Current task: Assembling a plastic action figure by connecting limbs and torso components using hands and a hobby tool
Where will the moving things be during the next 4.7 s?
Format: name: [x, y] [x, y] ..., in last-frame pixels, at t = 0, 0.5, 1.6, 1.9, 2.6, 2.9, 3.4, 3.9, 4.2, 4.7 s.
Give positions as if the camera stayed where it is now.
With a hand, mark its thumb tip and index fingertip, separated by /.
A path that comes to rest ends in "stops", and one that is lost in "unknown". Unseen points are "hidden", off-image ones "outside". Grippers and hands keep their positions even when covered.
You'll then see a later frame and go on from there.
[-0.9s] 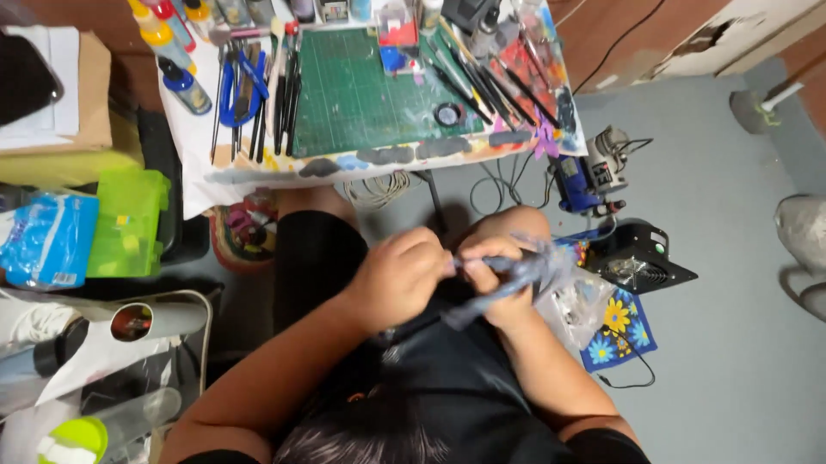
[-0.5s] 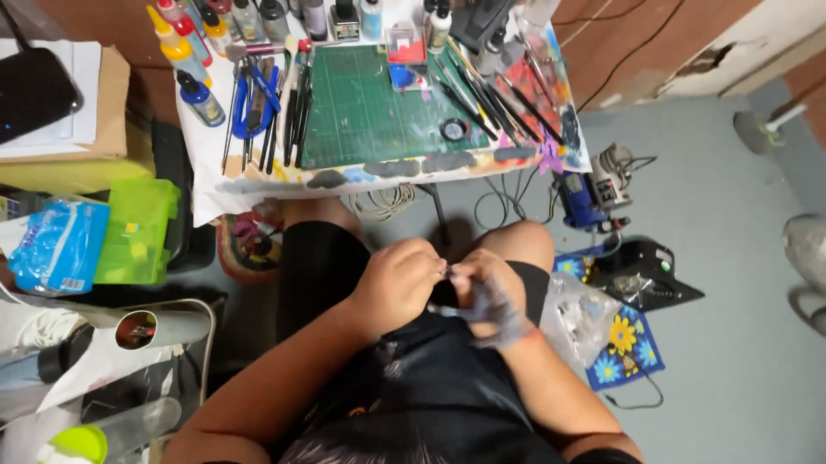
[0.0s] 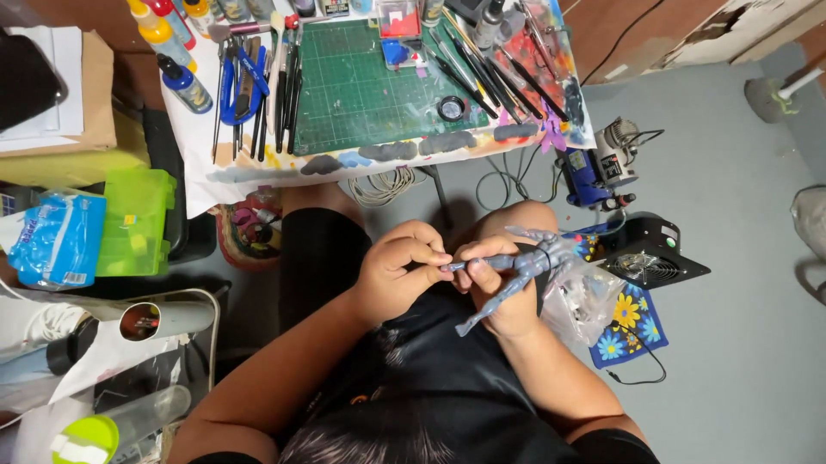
gray-blue plastic action figure: [530, 263] [529, 272] [506, 242] [507, 250] [510, 232] [530, 286] [535, 306] [536, 304] [534, 321] [533, 286]
left hand: [456, 268]/[449, 261] [433, 244]/[448, 254] [453, 282]/[445, 269] [457, 286]/[446, 280] [464, 267]/[460, 257] [458, 267]/[457, 258] [455, 272]/[455, 272] [455, 279]/[454, 275] [455, 295]/[459, 289] [460, 276]/[456, 271]
right hand: [470, 261]/[465, 253] [467, 260]/[463, 252] [463, 259]/[459, 259] [470, 269]/[461, 264] [473, 246]/[470, 249] [471, 267]/[468, 259] [480, 284]/[475, 278] [468, 285]/[468, 275] [469, 294]/[468, 283] [472, 280]/[475, 267]

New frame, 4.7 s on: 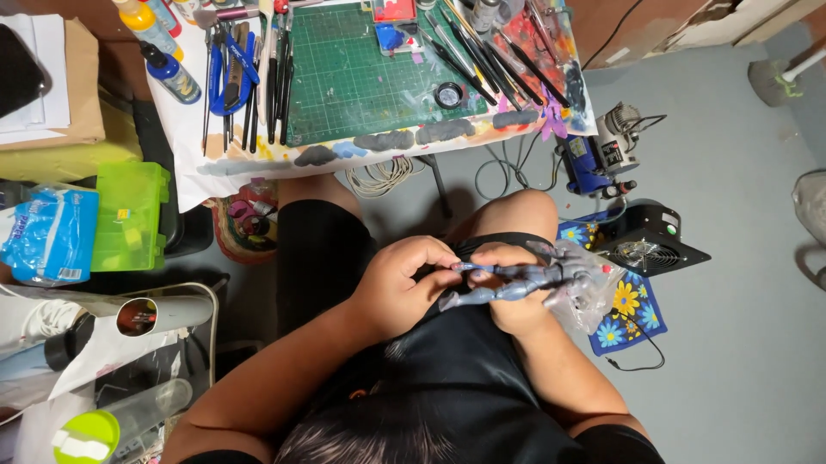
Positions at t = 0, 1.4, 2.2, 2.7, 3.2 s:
gray-blue plastic action figure: [533, 277] [512, 250] [506, 201] [499, 202] [460, 195]
left hand: [459, 268]/[455, 263] [446, 253]/[448, 248] [451, 257]/[460, 233] [446, 245]/[450, 241] [441, 225]/[447, 226]
right hand: [470, 272]/[474, 258] [463, 260]/[455, 252] [468, 230]/[466, 223] [466, 230]/[462, 225] [442, 231]/[446, 232]

